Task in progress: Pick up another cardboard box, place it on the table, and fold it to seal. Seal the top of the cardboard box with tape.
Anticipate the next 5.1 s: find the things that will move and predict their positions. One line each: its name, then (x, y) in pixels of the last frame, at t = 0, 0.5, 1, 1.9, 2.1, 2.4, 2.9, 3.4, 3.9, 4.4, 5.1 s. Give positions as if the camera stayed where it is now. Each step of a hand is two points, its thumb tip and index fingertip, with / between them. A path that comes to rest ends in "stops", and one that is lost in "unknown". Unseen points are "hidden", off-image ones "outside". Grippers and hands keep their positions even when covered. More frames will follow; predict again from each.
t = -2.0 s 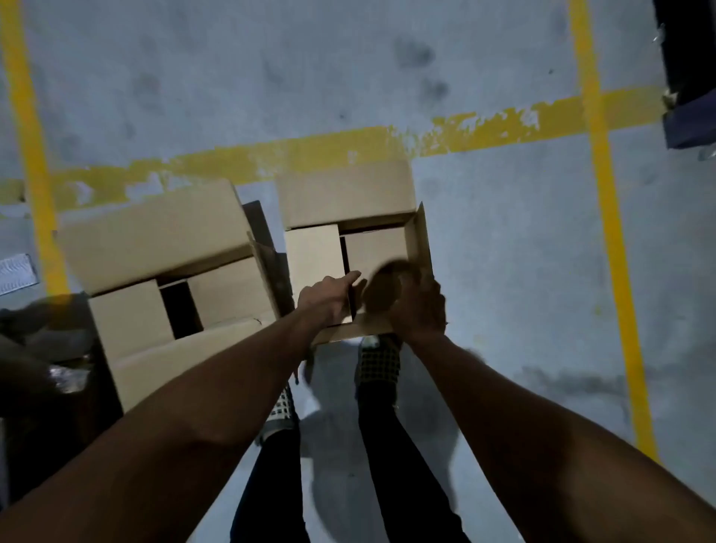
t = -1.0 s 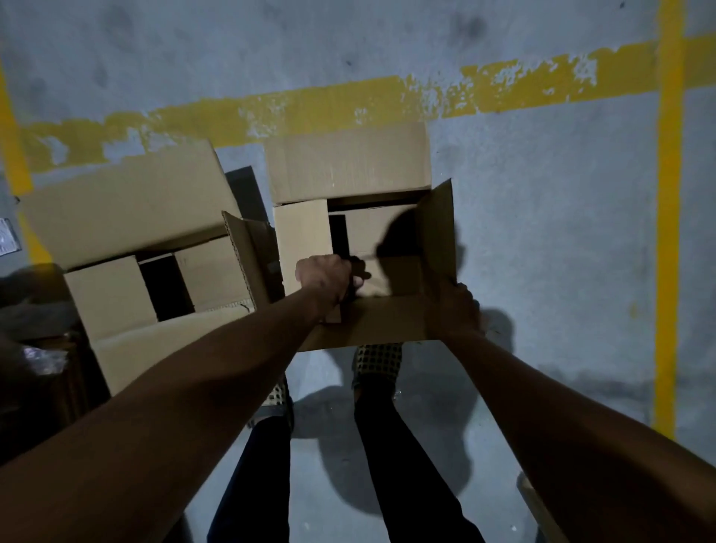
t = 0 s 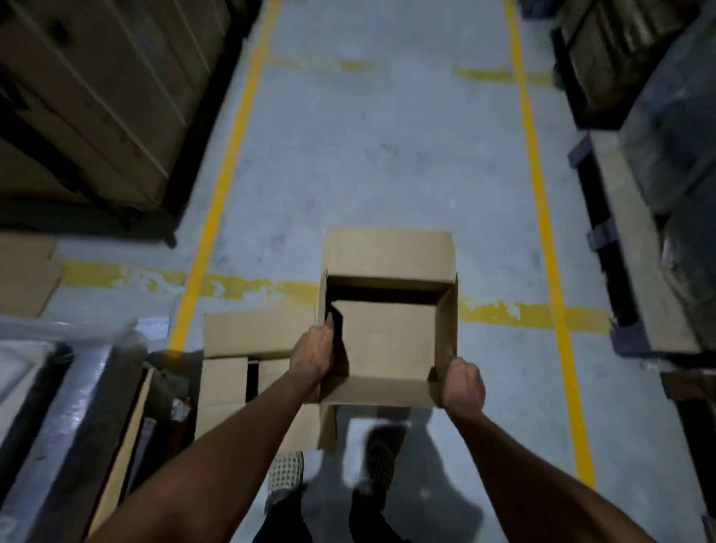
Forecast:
small cardboard box: (388, 327) (208, 338) outside outside outside outside outside outside outside outside outside
left hand: (321, 342)/(328, 307) (96, 409)/(74, 359) outside unknown
right hand: (447, 369)/(450, 370) (303, 322)/(298, 312) outside outside outside outside outside outside outside outside outside

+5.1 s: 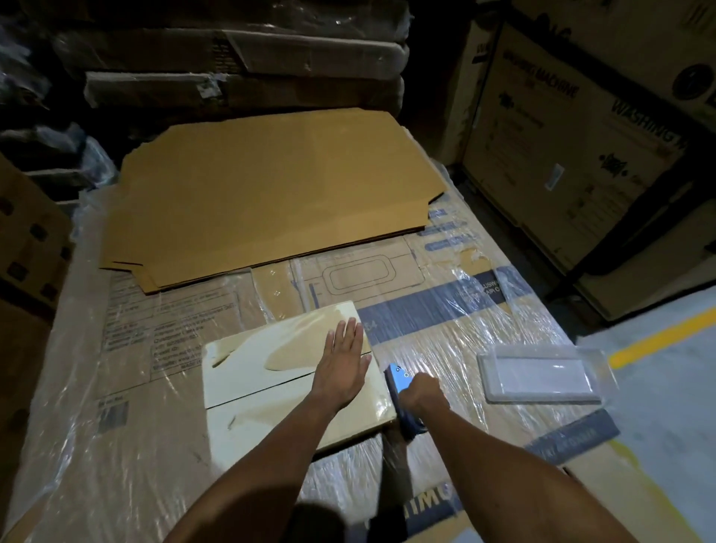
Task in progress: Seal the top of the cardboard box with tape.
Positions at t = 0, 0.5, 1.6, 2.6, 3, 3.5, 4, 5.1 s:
blue tape dispenser: (405, 397) (412, 394) (378, 337) (279, 375) (305, 376) (304, 373) (305, 374) (375, 344)
left hand: (367, 349)/(357, 319) (380, 347)/(362, 318) (332, 307)/(346, 316) (183, 396)/(179, 395) (195, 409)/(187, 410) (205, 406)/(204, 405) (205, 402)/(197, 402) (236, 377)/(192, 380)
right hand: (404, 391)/(414, 389) (401, 407)/(405, 407) (386, 328)/(398, 326) (262, 358)/(307, 357) (281, 367)/(318, 362) (282, 367)/(312, 349) (284, 368)/(312, 348) (357, 337)/(383, 336)

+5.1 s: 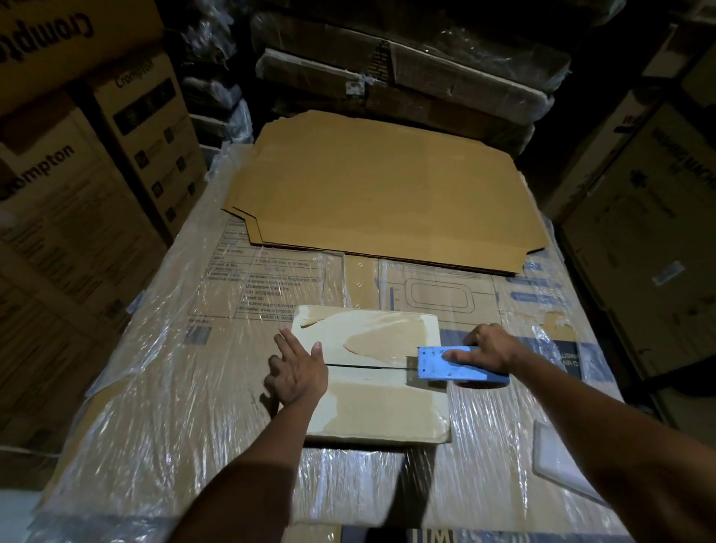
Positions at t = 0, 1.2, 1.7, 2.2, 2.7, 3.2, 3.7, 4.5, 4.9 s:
small cardboard box: (369, 375) (369, 375) (369, 375) (369, 375) (369, 375) (369, 375) (369, 375) (346, 379) (347, 376)
blue tape dispenser: (459, 366) (492, 376) (462, 371) (474, 372) (455, 399) (455, 391) (463, 399) stops
left hand: (317, 344)/(280, 331) (440, 378)/(406, 334) (457, 407)/(437, 355) (453, 403)/(445, 353) (459, 397)/(443, 352) (441, 381)/(435, 354) (396, 396)/(384, 362) (305, 380)/(295, 346) (296, 400)/(279, 362)
right hand: (443, 353)/(465, 361) (483, 359)/(497, 351) (461, 351)/(471, 339) (462, 343)/(465, 344) (466, 397)/(470, 401) (455, 393)/(461, 392) (400, 377)/(435, 356) (304, 389)/(342, 363) (306, 399)/(326, 363)

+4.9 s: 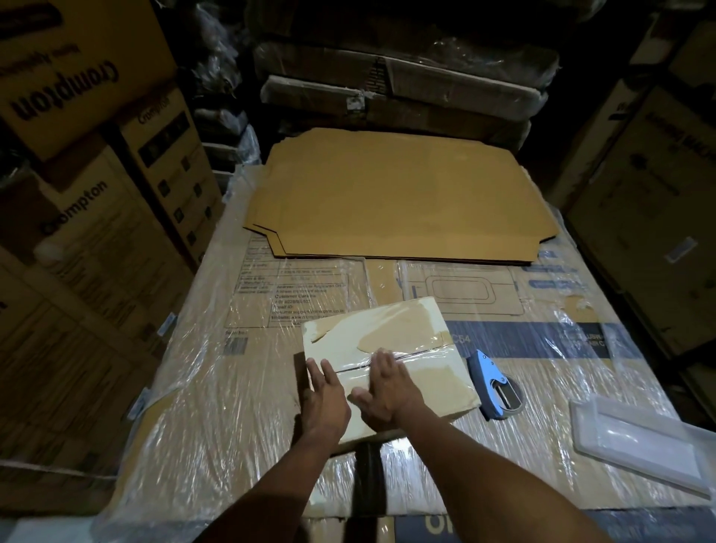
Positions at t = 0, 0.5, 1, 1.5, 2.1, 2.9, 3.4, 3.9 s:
small cardboard box: (386, 367) (384, 366) (389, 358) (415, 363) (423, 360) (467, 350) stops
blue tape dispenser: (494, 386) (494, 386) (494, 386) (490, 383) (488, 370) (510, 348) (493, 336) (497, 370)
left hand: (341, 393)/(321, 359) (374, 388)/(332, 361) (443, 355)/(426, 322) (464, 344)/(449, 312) (464, 346)/(445, 321) (494, 322)/(501, 326) (463, 303)/(469, 308) (433, 287)/(432, 291)
right hand: (352, 390)/(365, 357) (409, 371)/(413, 341) (466, 350)/(464, 343) (490, 392)/(495, 390) (500, 373)/(505, 380) (534, 349)/(535, 351) (509, 309)/(519, 336) (511, 336)/(515, 361)

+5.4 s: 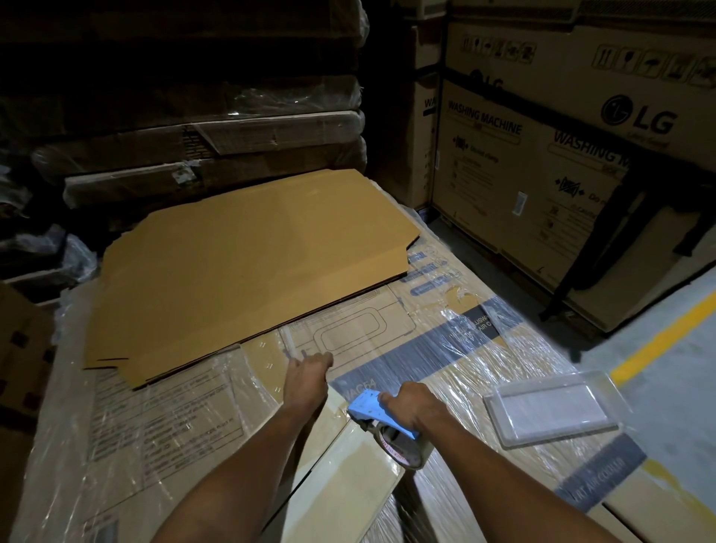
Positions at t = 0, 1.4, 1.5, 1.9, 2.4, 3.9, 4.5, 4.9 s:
blue tape dispenser: (388, 425) (435, 469) (438, 473) (436, 467) (468, 500) (425, 481) (445, 472) (428, 449)
left hand: (317, 378)/(330, 371) (332, 388)/(344, 370) (348, 400)/(361, 377) (379, 426)/(387, 423) (379, 429)/(385, 423) (404, 447)/(405, 448) (403, 448)/(413, 451) (405, 442)/(403, 448)
right hand: (380, 392)/(399, 405) (423, 435)/(440, 455) (422, 437)/(440, 455) (426, 432)/(442, 457) (459, 467)/(478, 501) (422, 455)/(436, 447) (431, 458)/(435, 465) (426, 471)/(433, 456)

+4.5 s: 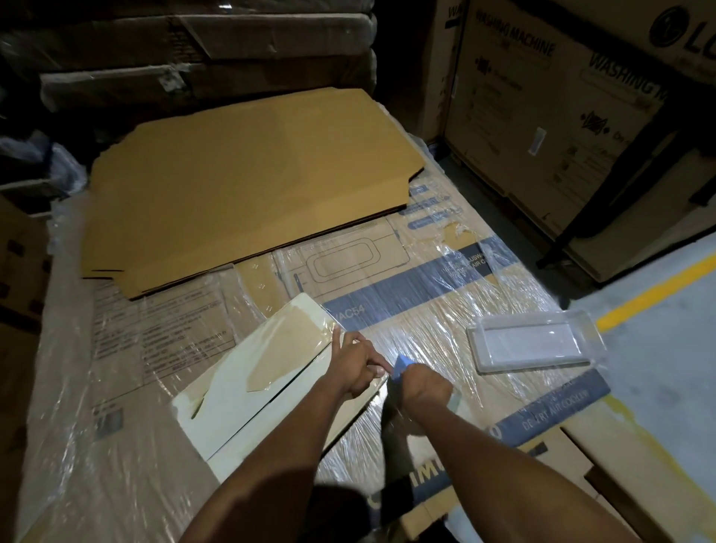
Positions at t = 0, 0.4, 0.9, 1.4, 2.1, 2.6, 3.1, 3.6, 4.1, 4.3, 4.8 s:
small cardboard box: (277, 389) (277, 389) (283, 402) (287, 404) (299, 398) (277, 375) (286, 351) (296, 345) (301, 349) stops
blue tape dispenser: (420, 386) (407, 368) (410, 373) (410, 373) (410, 373) (410, 373) (410, 373) (406, 369) (399, 333) (363, 295) (304, 344)
left hand: (383, 363)/(392, 366) (385, 357)/(383, 363) (341, 327)/(340, 320) (329, 320)/(329, 322) (305, 321)/(271, 290) (231, 351)/(207, 351) (240, 353)/(216, 356) (249, 352)/(226, 358) (250, 354)/(226, 358) (262, 325)/(243, 309) (264, 313)/(283, 326)
right hand: (408, 373)/(411, 380) (403, 386)/(412, 374) (363, 359)/(372, 359) (371, 370)/(378, 369) (347, 362)/(388, 359) (308, 382)/(334, 361) (346, 334)/(362, 338) (390, 392)/(407, 388) (407, 340)/(410, 336) (376, 297)/(381, 295) (318, 327)/(332, 337)

